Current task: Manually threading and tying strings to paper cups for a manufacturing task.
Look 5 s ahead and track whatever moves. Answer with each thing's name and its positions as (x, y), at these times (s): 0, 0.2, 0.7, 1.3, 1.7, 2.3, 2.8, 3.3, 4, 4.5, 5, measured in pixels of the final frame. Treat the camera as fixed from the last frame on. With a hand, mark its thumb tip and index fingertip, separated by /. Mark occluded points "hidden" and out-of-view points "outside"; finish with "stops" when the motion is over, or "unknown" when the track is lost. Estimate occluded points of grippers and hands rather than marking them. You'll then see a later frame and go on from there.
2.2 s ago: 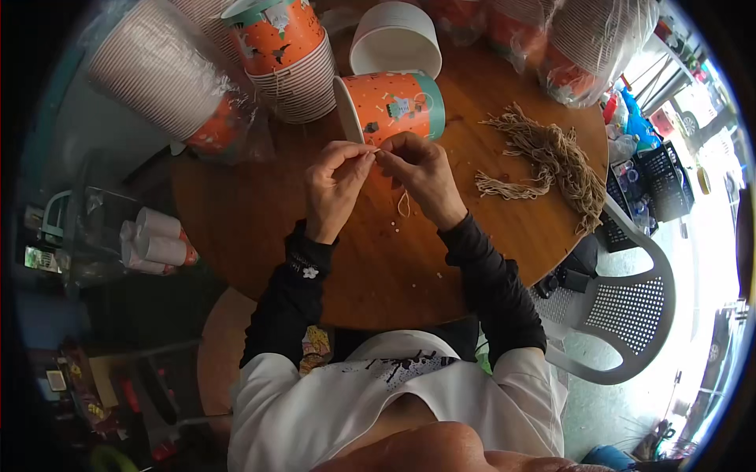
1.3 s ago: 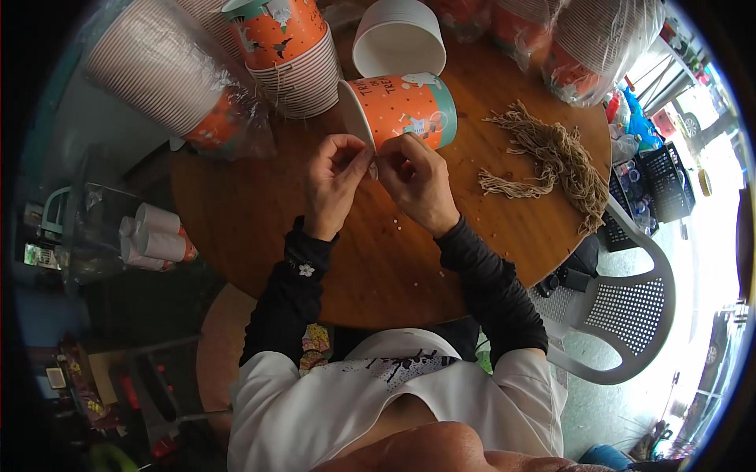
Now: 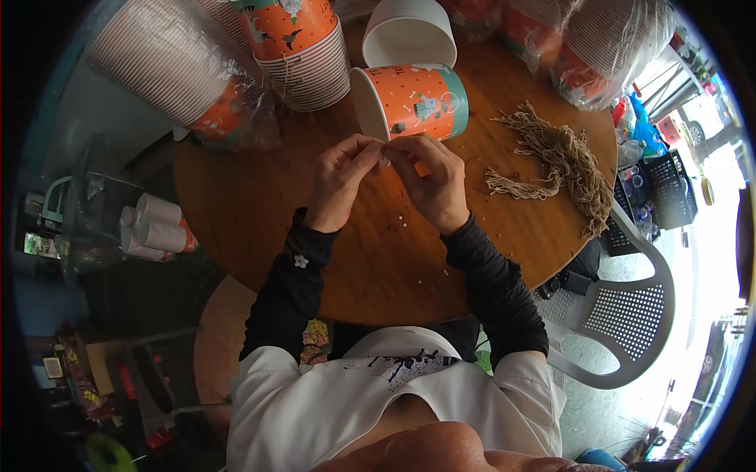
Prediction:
orange printed paper cup: (410, 103) (408, 99) (410, 97) (416, 98) (428, 101) (424, 96) (445, 177) (363, 229) (402, 217) (386, 164) (398, 175)
piece of tan twine: (383, 156) (418, 200) (420, 190) (422, 140) (422, 153) (442, 182) (441, 168) (433, 102) (417, 120) (492, 199) (469, 196)
left hand: (375, 145)/(386, 146) (392, 150)/(397, 146) (402, 142)/(402, 143) (410, 147)/(407, 150) (414, 141)/(413, 128) (425, 152)/(424, 152) (400, 138)/(400, 134) (382, 135)/(373, 133) (403, 146)/(408, 146) (361, 108)/(362, 99) (440, 268)/(458, 253)
right hand: (394, 156)/(395, 147) (401, 148)/(403, 140) (421, 131)/(426, 129) (443, 127)/(444, 123) (432, 133)/(431, 128) (437, 122)/(446, 115) (517, 17)/(510, 22) (483, 19)/(480, 18) (407, 27)/(411, 17) (560, 226)/(528, 244) (544, 195)/(538, 197)

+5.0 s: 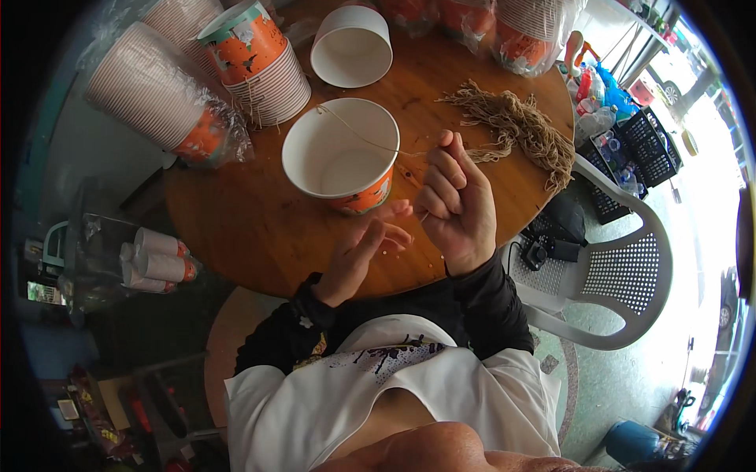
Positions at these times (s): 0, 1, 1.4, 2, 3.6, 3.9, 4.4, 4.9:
orange printed paper cup: (341, 155) (341, 155) (341, 155) (335, 155) (335, 154) (337, 155) (353, 146) (363, 145)
piece of tan twine: (390, 150) (398, 172) (405, 171) (399, 160) (375, 124) (372, 128) (349, 171) (380, 204)
left hand: (385, 223)/(407, 213) (380, 240)/(376, 236) (383, 240)/(372, 246) (351, 202)/(357, 181) (356, 189)/(348, 187) (346, 169)/(343, 167) (377, 185)/(373, 169) (377, 173)/(375, 175)
right hand: (462, 137)/(449, 135) (394, 249)/(394, 243) (390, 251)/(390, 249) (386, 198)/(376, 197) (373, 180)/(369, 170) (375, 185)/(367, 174) (371, 178)/(367, 166) (396, 156)/(388, 143)

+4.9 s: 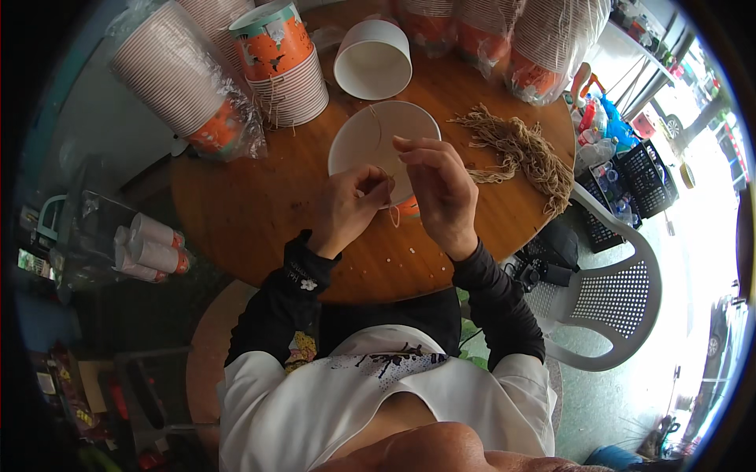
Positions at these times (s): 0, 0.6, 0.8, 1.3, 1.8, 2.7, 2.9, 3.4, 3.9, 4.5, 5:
orange printed paper cup: (383, 153) (415, 155) (416, 155) (416, 154) (417, 147) (420, 151) (417, 149) (419, 158) (417, 155) (419, 155) (426, 173)
piece of tan twine: (393, 210) (410, 154) (413, 151) (428, 156) (425, 138) (425, 146) (427, 148) (422, 148) (427, 147) (428, 163) (414, 194)
left hand: (392, 181)/(389, 183) (407, 167)/(409, 167) (414, 164)/(415, 164) (417, 167)/(416, 169) (421, 153)/(430, 154) (421, 166)/(423, 155) (416, 167)/(425, 159) (411, 149)/(420, 155) (425, 166)/(428, 165) (415, 182)/(414, 181) (421, 170)/(419, 160)
right hand: (414, 166)/(410, 153) (434, 167)/(434, 158) (440, 160)/(441, 152) (454, 153)/(456, 148) (444, 164)/(442, 154) (436, 170)/(442, 165) (437, 173)/(443, 167) (432, 173)/(437, 157) (440, 165)/(443, 156) (439, 149)/(441, 140) (431, 173)/(430, 152)

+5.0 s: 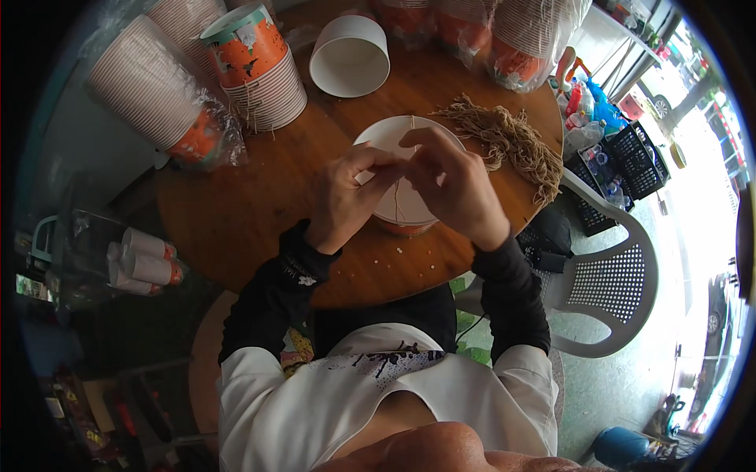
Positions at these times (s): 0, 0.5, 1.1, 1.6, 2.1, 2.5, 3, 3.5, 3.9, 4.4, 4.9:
orange printed paper cup: (409, 172) (414, 167) (350, 130) (230, 24) (247, 35) (249, 36) (243, 40) stops
orange printed paper cup: (350, 65) (350, 65) (350, 65) (350, 65) (350, 65) (350, 65) (353, 68) (355, 74) (317, 73) (333, 135) (346, 156)
piece of tan twine: (397, 195) (437, 182) (347, 121) hidden hidden hidden hidden hidden hidden hidden hidden
left hand: (403, 169)/(400, 159) (408, 214)/(401, 214) (331, 131)/(335, 128) (226, 56)/(230, 62) (231, 22)/(218, 3) (271, 58)/(267, 29) (319, 62)/(312, 59) (317, 75)/(316, 58) (283, 105)/(283, 95) (270, 168)/(278, 156) (326, 188)/(310, 148)
right hand: (413, 173)/(411, 150) (500, 125)/(498, 118) (413, 270)/(403, 255) (414, 258)/(409, 246) (414, 261)/(408, 248) (414, 261)/(410, 247) (453, 218)/(452, 208) (486, 158)/(486, 156) (509, 126)/(507, 127) (493, 135)/(493, 133) (478, 163)/(479, 158)

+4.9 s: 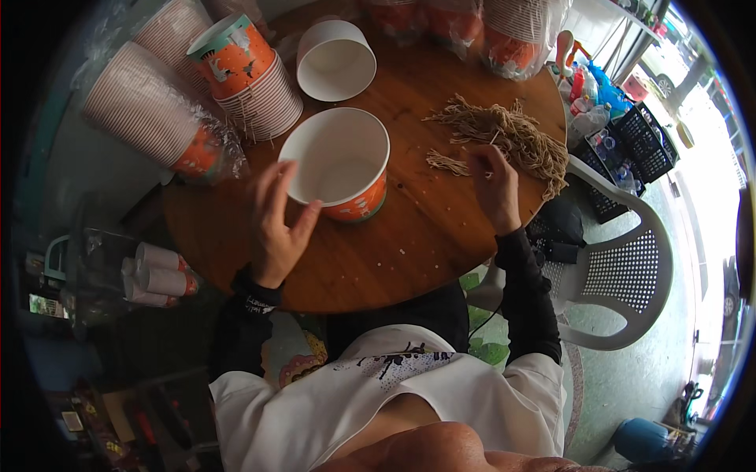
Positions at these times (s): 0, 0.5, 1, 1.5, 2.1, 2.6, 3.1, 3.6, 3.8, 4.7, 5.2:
orange printed paper cup: (335, 163) (352, 153) (362, 148) (362, 147) (363, 148) (362, 145) (371, 149) (367, 151) (366, 151) (361, 158) (357, 160)
piece of tan twine: (491, 142) (462, 166) (438, 179) (435, 187) (435, 185) (446, 168) (436, 190) (407, 183) (400, 185) (399, 173) (395, 178)
left hand: (319, 197)/(298, 159) (364, 186)/(377, 160) (362, 187)/(375, 165) (376, 185)/(375, 180) (373, 186)/(372, 182) (375, 189)/(379, 181) (377, 189)/(388, 170) (378, 194)/(374, 188) (378, 195)/(373, 189) (382, 175)/(392, 162) (384, 173)/(386, 170)
right hand: (475, 157)/(475, 152) (411, 189)/(410, 187) (386, 219)/(381, 212) (384, 230)/(380, 214) (385, 230)/(380, 214) (395, 219)/(387, 202) (407, 222)/(403, 212) (405, 188)/(402, 193) (401, 187)/(398, 192) (400, 175)/(395, 185) (406, 181)/(408, 174)

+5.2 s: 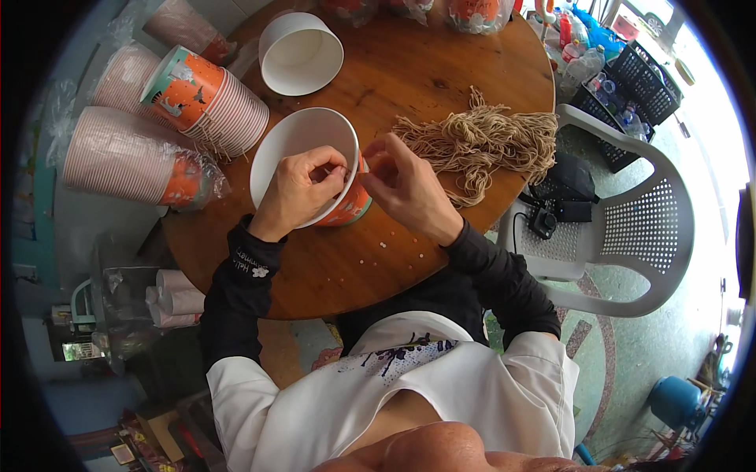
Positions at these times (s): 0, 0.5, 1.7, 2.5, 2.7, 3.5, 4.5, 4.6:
piece of tan twine: (354, 173) (353, 146) (339, 128) (370, 143) (375, 140) (364, 146) stops
left hand: (342, 170)/(345, 167) (329, 158)/(336, 148) (331, 132)/(339, 132) (361, 153)/(370, 156) (362, 152)/(368, 150) (352, 140)/(367, 138) (353, 143)/(359, 139) (347, 142)/(359, 142)
right hand: (365, 175)/(369, 166) (348, 173)/(350, 166) (361, 139)/(351, 129) (384, 137)/(383, 135) (384, 133)/(387, 130) (369, 133)/(368, 123) (374, 145)/(374, 135) (372, 145)/(368, 132)

